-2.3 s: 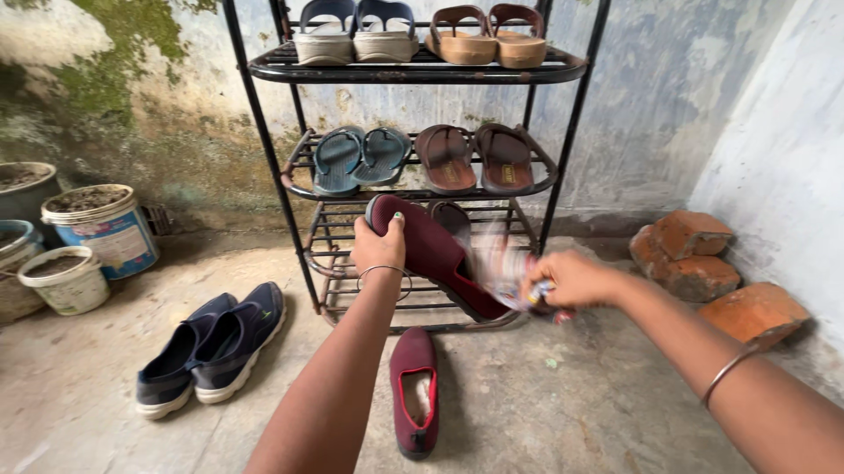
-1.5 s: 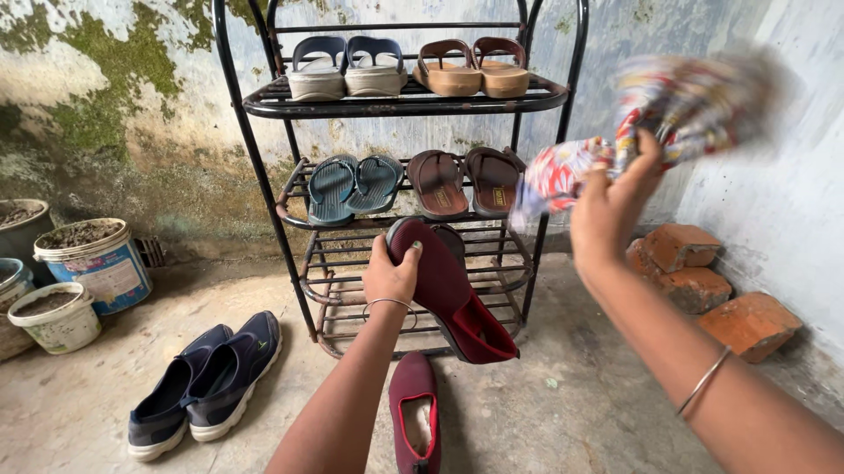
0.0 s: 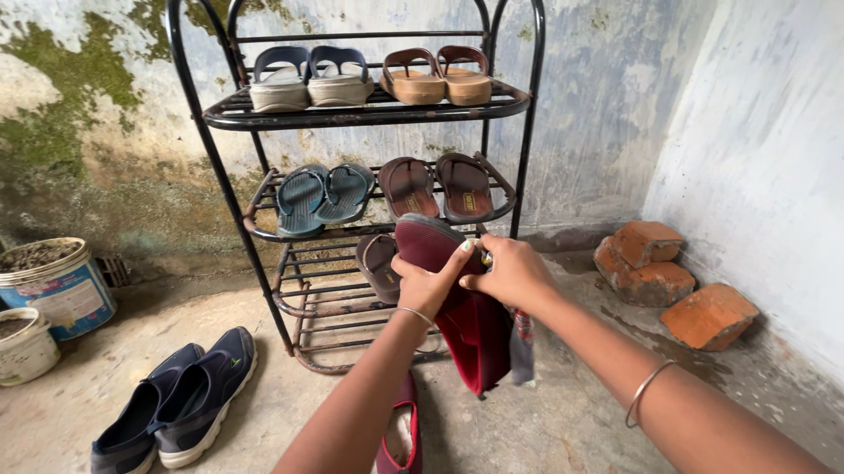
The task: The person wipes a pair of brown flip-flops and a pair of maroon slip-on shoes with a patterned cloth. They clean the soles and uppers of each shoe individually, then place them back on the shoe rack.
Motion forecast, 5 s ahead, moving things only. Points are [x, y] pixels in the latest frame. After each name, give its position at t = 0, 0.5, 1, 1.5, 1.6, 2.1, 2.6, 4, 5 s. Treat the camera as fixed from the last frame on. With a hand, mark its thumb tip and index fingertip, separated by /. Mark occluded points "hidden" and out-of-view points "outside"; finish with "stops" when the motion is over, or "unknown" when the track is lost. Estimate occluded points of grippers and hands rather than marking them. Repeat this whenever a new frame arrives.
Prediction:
maroon slip-on shoe: [459, 303] [422, 339] [430, 335] [416, 309] [398, 305] [376, 302] [425, 295] [423, 303] [434, 306]
patterned cloth: [520, 336] [482, 352] [483, 208] [452, 215] [450, 302] [484, 322] [465, 296] [486, 289] [498, 225]
left hand: [466, 253]/[402, 254] [422, 268]/[357, 258] [420, 262]/[366, 256] [390, 246]/[321, 272] [369, 241]/[299, 274] [334, 249]/[270, 289] [393, 234]/[345, 248] [399, 255]/[379, 250] [406, 263]/[390, 263]
right hand: [467, 284]/[483, 253] [498, 346]/[459, 301] [486, 247]/[487, 196] [468, 277]/[450, 241] [482, 297]/[452, 285] [510, 304]/[484, 296] [450, 321]/[460, 277] [505, 305]/[492, 286] [483, 284]/[490, 239]

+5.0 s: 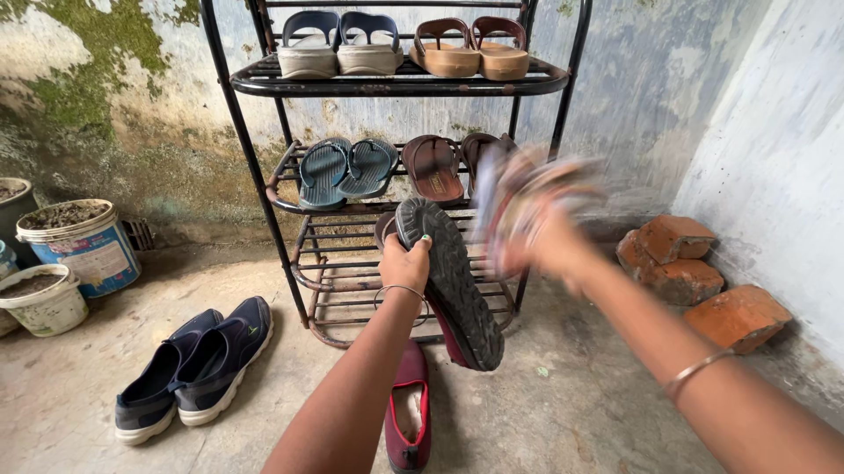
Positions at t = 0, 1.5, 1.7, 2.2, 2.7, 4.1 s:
maroon slip-on shoe: [452, 284] [450, 280] [430, 274] [426, 269] [467, 287] [370, 294]
patterned cloth: [525, 204] [513, 179] [486, 271] [523, 275] [514, 250] [481, 275]
left hand: [426, 239]/[409, 239] [415, 232]/[399, 230] [393, 235]/[378, 243] [385, 224]/[365, 230] [432, 207]/[431, 207] [339, 293]/[351, 300]
right hand: [506, 264]/[515, 218] [506, 226]/[505, 170] [515, 261]/[503, 255] [542, 253]/[525, 241] [491, 247]/[494, 240] [510, 284]/[493, 251]

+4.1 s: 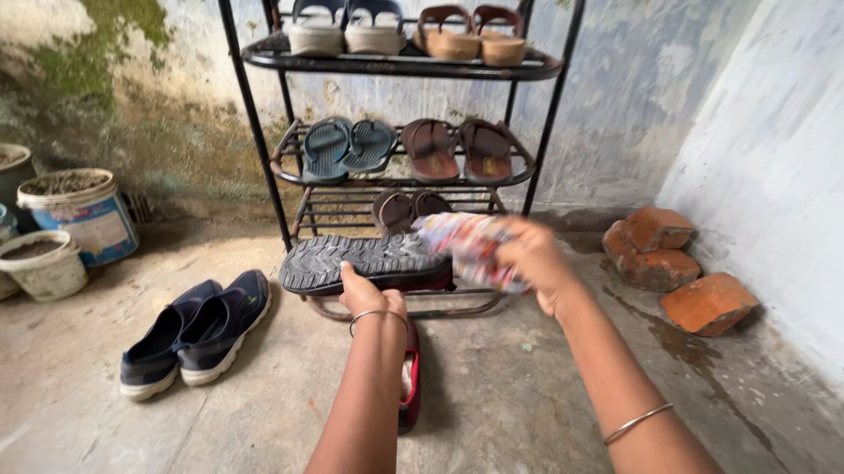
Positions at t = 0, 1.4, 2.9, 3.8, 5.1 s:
maroon slip-on shoe: [368, 265] [348, 264] [408, 239] [412, 262] [414, 277]
patterned cloth: [472, 248] [431, 289] [441, 269] [515, 206] [471, 279]
left hand: [339, 261]/[349, 270] [354, 262]/[372, 255] [406, 248]/[399, 241] [424, 272]/[401, 250] [404, 266]/[401, 269]
right hand: [498, 256]/[484, 227] [464, 293]/[449, 271] [488, 269]/[471, 251] [495, 236]/[487, 212] [493, 260]/[494, 248]

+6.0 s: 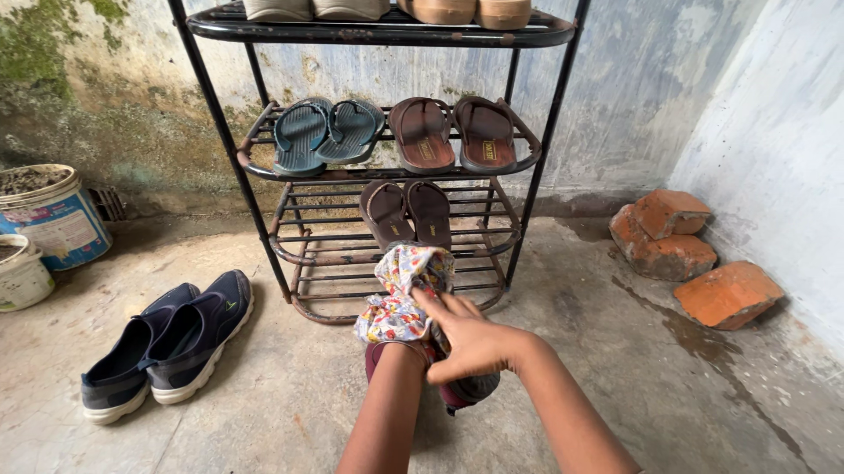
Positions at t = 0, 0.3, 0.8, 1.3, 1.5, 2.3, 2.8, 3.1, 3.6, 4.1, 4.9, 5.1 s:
maroon slip-on shoe: [442, 340] [447, 310] [438, 281] [357, 255] [349, 267] [410, 252] [423, 268] [417, 281] [424, 286] [401, 273] [429, 276] [426, 295]
patterned cloth: [406, 298] [428, 270] [480, 263] [449, 272] [664, 211] [524, 236] [527, 202] [438, 266] [436, 275] [432, 293] [656, 212] [466, 252]
left hand: [430, 260]/[429, 254] [433, 274]/[430, 271] [426, 272]/[425, 268] [352, 255]/[350, 253] [332, 266]/[339, 261] [400, 259]/[401, 252] [420, 272]/[405, 266] [424, 275]/[413, 264] [409, 261]/[419, 258] [371, 246]/[380, 249] [424, 257]/[420, 253] [431, 263]/[424, 260]
right hand: [439, 384]/[419, 287] [471, 283]/[444, 248] [538, 262]/[520, 244] [511, 263]/[486, 241] [581, 218]/[610, 196] [554, 250]/[553, 222] [566, 227]/[563, 193] [488, 270]/[466, 251] [466, 299]/[446, 286] [465, 299]/[451, 291] [598, 211]/[619, 188] [512, 246]/[490, 234]

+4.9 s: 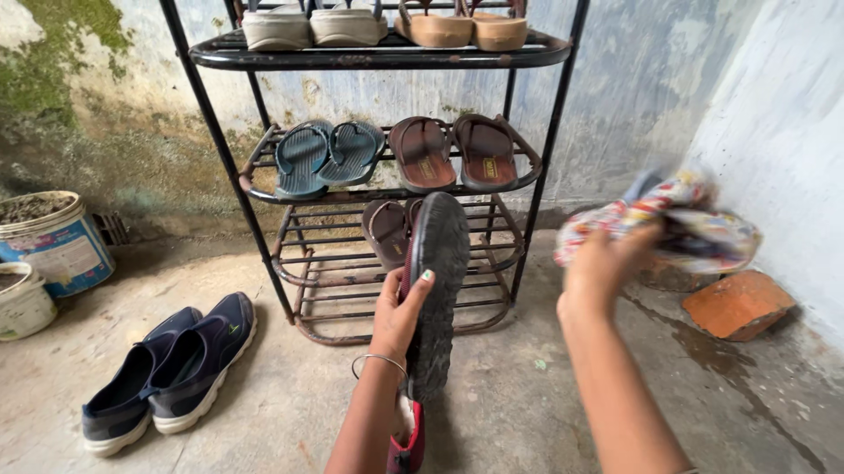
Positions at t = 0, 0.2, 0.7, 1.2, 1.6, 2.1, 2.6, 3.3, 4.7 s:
maroon slip-on shoe: [433, 295] [430, 314] [419, 306] [355, 290] [333, 292] [379, 266] [437, 313] [417, 306] [453, 350]
patterned cloth: [657, 226] [469, 270] [438, 298] [425, 300] [452, 329] [454, 323] [475, 294] [526, 282] [540, 261]
left hand: [427, 276]/[423, 272] [434, 282]/[427, 278] [389, 272]/[401, 271] [319, 286]/[332, 280] [285, 302]/[292, 297] [361, 264]/[368, 261] [443, 282]/[435, 275] [431, 288]/[403, 280] [445, 292]/[428, 300]
right hand: [599, 227]/[618, 203] [515, 263]/[493, 251] [486, 275]/[470, 264] [457, 293]/[449, 297] [487, 306]/[467, 293] [488, 306]/[463, 295] [517, 284]/[488, 276] [554, 287]/[559, 267] [541, 271]/[564, 238]

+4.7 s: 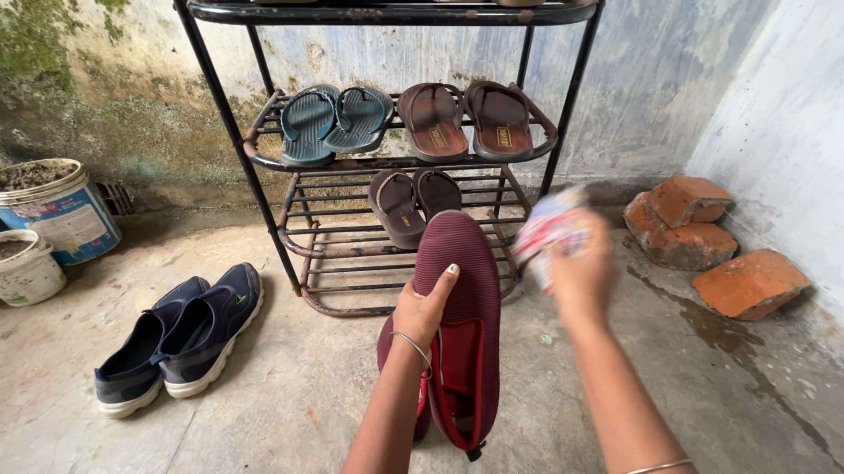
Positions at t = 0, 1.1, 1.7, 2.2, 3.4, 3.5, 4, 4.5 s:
maroon slip-on shoe: [459, 327] [403, 319] [434, 307] [413, 285] [303, 267] [301, 269] [339, 264] [372, 258]
patterned cloth: [551, 237] [650, 195] [620, 223] [562, 220] [440, 274] [513, 233] [490, 225] [509, 224]
left hand: [452, 268]/[434, 277] [436, 292]/[396, 269] [433, 265]/[401, 271] [372, 252]/[374, 247] [257, 284]/[287, 298] [263, 283]/[288, 303] [311, 263]/[313, 285] [352, 249]/[331, 259]
right hand: [552, 248]/[577, 214] [614, 213]/[659, 187] [571, 219]/[595, 201] [535, 253]/[531, 237] [473, 265]/[465, 250] [537, 232]/[541, 217] [523, 231]/[527, 210] [544, 232]/[565, 202]

